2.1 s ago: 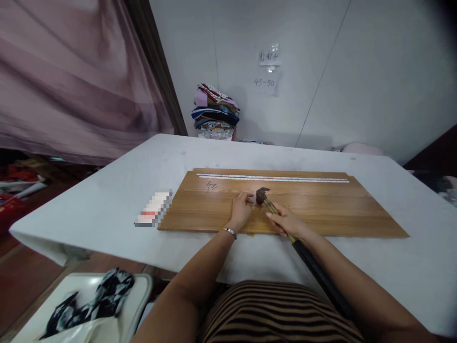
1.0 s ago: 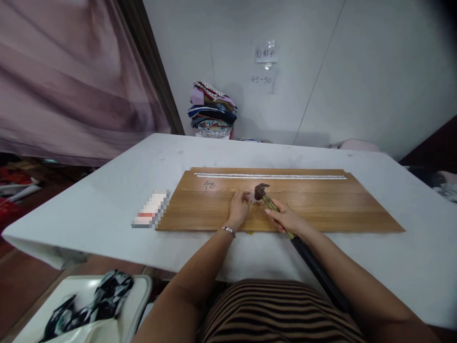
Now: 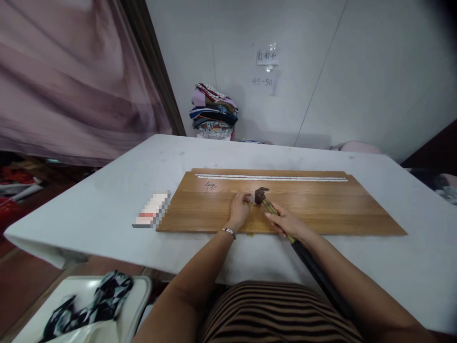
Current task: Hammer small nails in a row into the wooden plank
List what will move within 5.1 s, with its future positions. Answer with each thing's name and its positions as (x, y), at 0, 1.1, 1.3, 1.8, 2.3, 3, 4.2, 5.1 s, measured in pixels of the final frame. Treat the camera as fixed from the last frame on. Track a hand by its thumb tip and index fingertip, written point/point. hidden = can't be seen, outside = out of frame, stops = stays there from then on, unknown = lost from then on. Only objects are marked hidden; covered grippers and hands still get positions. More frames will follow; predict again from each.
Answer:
claw hammer with yellow and black handle: (292, 240) (292, 241) (293, 241) (291, 240) (291, 241) (292, 241) (298, 241) (301, 250)
left hand: (245, 205)/(251, 197) (245, 205)/(252, 197) (245, 205)/(252, 197) (245, 205)/(252, 197) (246, 205)/(252, 198) (245, 205)/(252, 198) (253, 206)/(256, 199) (257, 205)/(257, 207)
right hand: (264, 215)/(261, 204) (263, 215)/(260, 203) (264, 214)/(261, 201) (263, 215)/(260, 203) (263, 215)/(260, 203) (263, 215)/(260, 204) (274, 210)/(271, 200) (274, 218)/(282, 223)

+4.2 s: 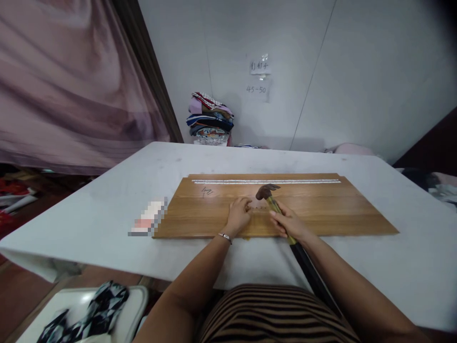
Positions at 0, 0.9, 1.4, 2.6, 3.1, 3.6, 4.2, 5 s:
claw hammer with yellow and black handle: (293, 242) (296, 251) (297, 243) (307, 230) stops
left hand: (249, 210)/(253, 203) (254, 209)/(253, 210) (252, 209)/(253, 209) (200, 191)/(202, 194) (201, 191)/(203, 192) (194, 197)/(194, 200) (199, 202)/(200, 204) (249, 207)/(252, 205)
right hand: (268, 212)/(266, 203) (269, 220)/(277, 226) (275, 214)/(281, 220) (296, 206)/(291, 202) stops

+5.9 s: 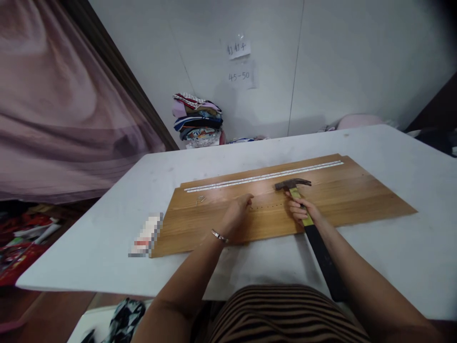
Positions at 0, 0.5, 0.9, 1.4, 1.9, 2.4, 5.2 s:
claw hammer with yellow and black handle: (308, 225) (308, 225) (309, 225) (309, 226) (309, 227) (309, 231) (294, 246)
small metal nail: (253, 197) (256, 198) (255, 198) (254, 199) (252, 208) stops
left hand: (248, 206)/(254, 199) (250, 207)/(257, 201) (249, 207)/(257, 200) (250, 208)/(255, 200) (251, 209)/(253, 211) (250, 208)/(253, 212) (253, 207)/(256, 209)
right hand: (293, 200)/(288, 194) (293, 200)/(288, 194) (293, 200)/(288, 194) (293, 201)/(288, 194) (291, 201)/(286, 195) (289, 204)/(283, 198) (260, 221)/(258, 204)

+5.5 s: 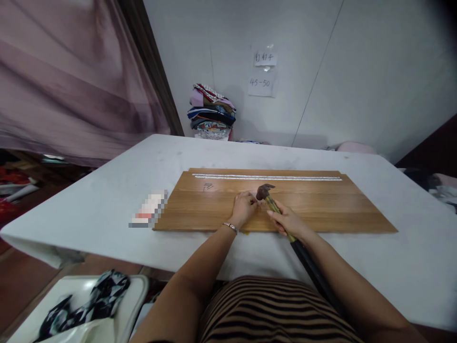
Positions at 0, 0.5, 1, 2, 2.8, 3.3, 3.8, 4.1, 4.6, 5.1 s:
left hand: (256, 202)/(258, 204) (256, 203)/(258, 205) (253, 203)/(257, 198) (236, 201)/(239, 201) stops

